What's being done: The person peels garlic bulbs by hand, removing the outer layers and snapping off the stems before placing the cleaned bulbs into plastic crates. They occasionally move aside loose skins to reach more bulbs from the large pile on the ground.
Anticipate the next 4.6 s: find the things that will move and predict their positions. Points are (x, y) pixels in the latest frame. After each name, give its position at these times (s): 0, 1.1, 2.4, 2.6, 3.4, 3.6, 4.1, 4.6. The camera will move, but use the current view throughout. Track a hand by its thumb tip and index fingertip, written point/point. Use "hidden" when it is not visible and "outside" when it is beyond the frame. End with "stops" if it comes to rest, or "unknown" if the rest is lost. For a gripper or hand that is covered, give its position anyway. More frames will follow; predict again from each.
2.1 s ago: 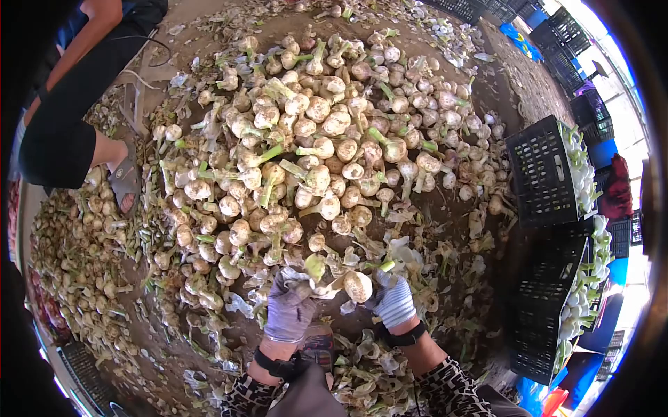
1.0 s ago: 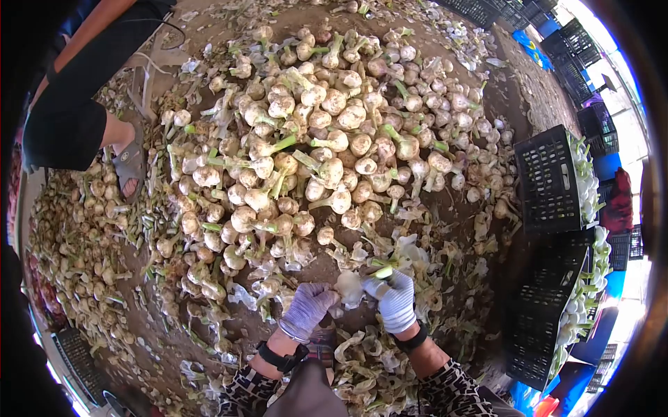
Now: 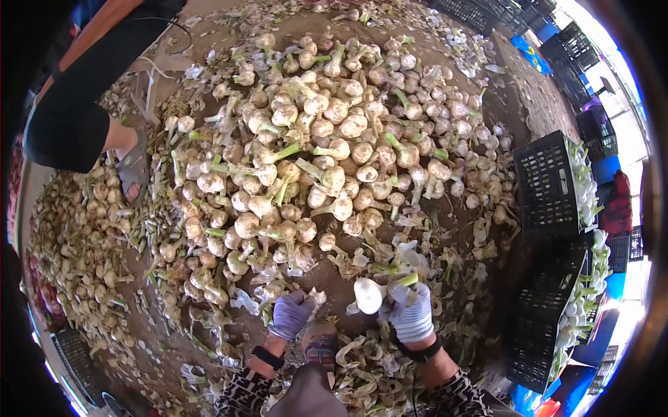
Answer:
garlic bulb with green stem: (367, 295) (326, 328) (321, 341) (320, 333) (327, 344) (325, 336) (330, 323) (320, 331)
garlic bulb with long stem: (341, 208) (337, 280) (342, 295) (341, 294) (348, 298) (346, 297) (349, 294) (335, 301)
left hand: (321, 300)/(310, 301) (348, 299)/(323, 265) (345, 311)/(340, 284) (341, 312)/(335, 284) (352, 313)/(346, 287) (349, 316)/(340, 285) (342, 307)/(340, 276) (324, 312)/(339, 297)
right hand: (390, 286)/(384, 286) (355, 265)/(352, 264) (355, 285)/(351, 275) (359, 293)/(354, 276) (362, 288)/(357, 271) (363, 292)/(357, 273) (359, 303)/(358, 275) (354, 302)/(349, 287)

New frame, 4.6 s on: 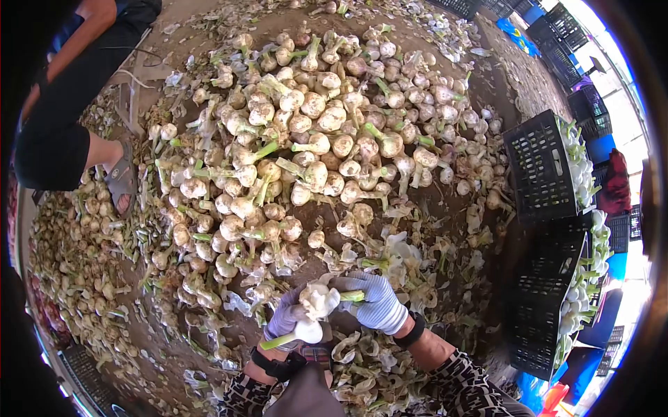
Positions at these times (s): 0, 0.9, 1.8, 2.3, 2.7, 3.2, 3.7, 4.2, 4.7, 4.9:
garlic bulb with green stem: (308, 330) (333, 320) (353, 345) (386, 351) (379, 327) (554, 341) hidden hidden hidden hidden
garlic bulb with long stem: (318, 300) (374, 306) (449, 295) (405, 320) (438, 331) (567, 320) hidden hidden hidden hidden
garlic bulb with green stem: hidden hidden hidden hidden hidden hidden hidden hidden (311, 281) (313, 298)
left hand: (309, 311)/(326, 295) (341, 302)/(343, 289) (374, 312)/(371, 301) (404, 328)/(411, 313) (383, 305)/(388, 299) (369, 338)/(376, 328) (349, 339)/(356, 329) (271, 289)/(258, 261) (303, 305)/(291, 278) (323, 314)/(302, 282)
right hand: (340, 300)/(334, 285) (393, 286)/(389, 281) (471, 292)/(467, 289) (460, 303)/(476, 282) (437, 335)/(443, 308) (560, 340)/(571, 328) (548, 311)/(558, 297) (387, 328)/(383, 312) (336, 312)/(333, 302) (330, 307)/(329, 290)

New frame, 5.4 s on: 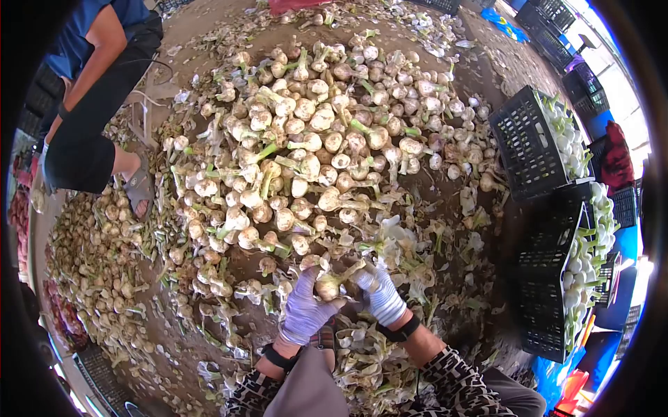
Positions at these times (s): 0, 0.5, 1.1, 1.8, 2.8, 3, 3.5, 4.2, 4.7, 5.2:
garlic bulb with green stem: (328, 287) (341, 292) (329, 287) (328, 329) (314, 290) (321, 283) (329, 289) (347, 307) (359, 284) (361, 284)
left hand: (341, 304)/(322, 268) (344, 312)/(349, 289) (327, 291)/(326, 267) (308, 297)/(329, 297) (296, 280)/(319, 280) (316, 291)/(320, 266) (334, 307)/(323, 273) (347, 321)/(341, 287) (330, 295)/(319, 262) (335, 313)/(344, 287)
right hand: (354, 273)/(345, 262) (353, 281)/(346, 271) (346, 291)/(343, 274) (368, 307)/(352, 291) (395, 296)/(394, 286) (362, 294)/(366, 277) (353, 293)/(350, 289) (356, 279)/(353, 272) (376, 274)/(366, 271) (381, 274)/(373, 268)

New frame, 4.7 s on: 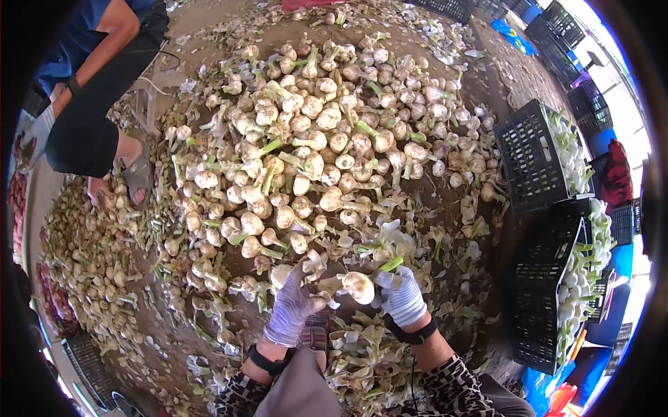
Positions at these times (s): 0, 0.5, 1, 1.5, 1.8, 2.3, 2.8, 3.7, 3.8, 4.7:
garlic bulb with green stem: (358, 287) (359, 287) (368, 284) (296, 328) (299, 322) (303, 322) (308, 322) (314, 318) (320, 322) hidden
purple-tinged garlic bulb: (311, 266) (311, 266) (311, 266) (311, 266) (306, 272) (321, 291) (317, 294) (312, 288) (319, 283) (360, 289)
left hand: (329, 296)/(319, 262) (332, 315)/(343, 289) (310, 309)/(303, 302) (297, 312)/(303, 299) (307, 303)/(285, 271) (323, 307)/(317, 275) (309, 309)/(324, 292) (312, 297)/(322, 281) (327, 299)/(322, 273) (342, 329)/(346, 321)
right hand: (375, 278)/(365, 274) (379, 278)/(372, 272) (383, 280)/(380, 276) (325, 282)/(328, 265) (323, 265)/(321, 260) (340, 276)/(333, 269) (346, 298)/(335, 270) (384, 263)/(378, 254) (368, 282)/(362, 270) (377, 276)/(373, 271)

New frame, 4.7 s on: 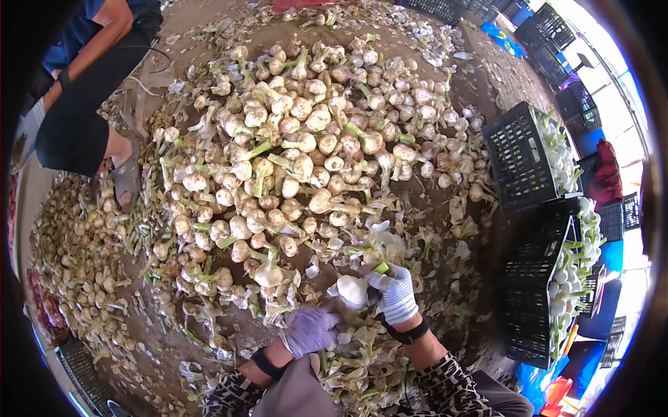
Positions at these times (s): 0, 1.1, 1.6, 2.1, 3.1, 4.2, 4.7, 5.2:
garlic bulb with green stem: hidden (335, 307) (377, 316) (373, 308) hidden hidden hidden hidden
purple-tinged garlic bulb: (353, 291) (420, 282) (413, 296) (394, 308) hidden hidden hidden hidden
large garlic bulb with thick stem: (268, 274) (268, 274) (268, 274) (268, 274) (268, 274) (327, 292) (323, 293) (321, 292)
left hand: (336, 331)/(339, 323) (346, 277)/(343, 266) (393, 291)/(388, 283) (379, 300)/(380, 283) (251, 285)/(240, 267) (335, 315)/(329, 271) (339, 312)/(323, 270) (322, 299)/(315, 273)
right hand: (369, 278)/(365, 273) (441, 281)/(425, 269) (431, 292)/(414, 285) (391, 333)/(385, 310) (494, 281)/(496, 267) (345, 279)/(348, 269) (348, 286)/(348, 269) (347, 298)/(340, 276)

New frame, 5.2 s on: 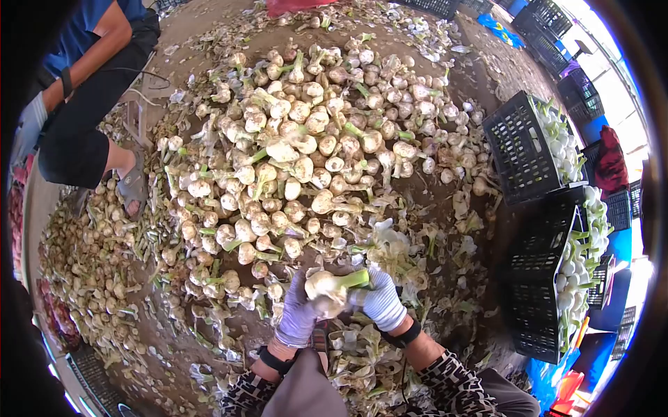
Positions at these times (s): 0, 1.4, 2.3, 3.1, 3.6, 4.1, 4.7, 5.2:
large garlic bulb with thick stem: (325, 291) (396, 264) hidden hidden hidden hidden hidden hidden
brownish garlic bulb with stem: (323, 201) (323, 201) (323, 201) (323, 201) (315, 256) (322, 273) (310, 271) (319, 270)
left hand: (323, 297)/(317, 272) (337, 319)/(338, 301) (354, 342)/(363, 336) (305, 289)/(305, 272) (328, 275)/(311, 239) (336, 290)/(318, 255) (296, 263)/(320, 253) (330, 285)/(313, 254)
right hand: (348, 295)/(341, 274) (419, 258)/(409, 252) (391, 242)/(401, 221) (360, 194)/(360, 198) (339, 244)/(340, 240) (341, 262)/(341, 256) (342, 267)/(336, 252) (340, 266)/(335, 254)

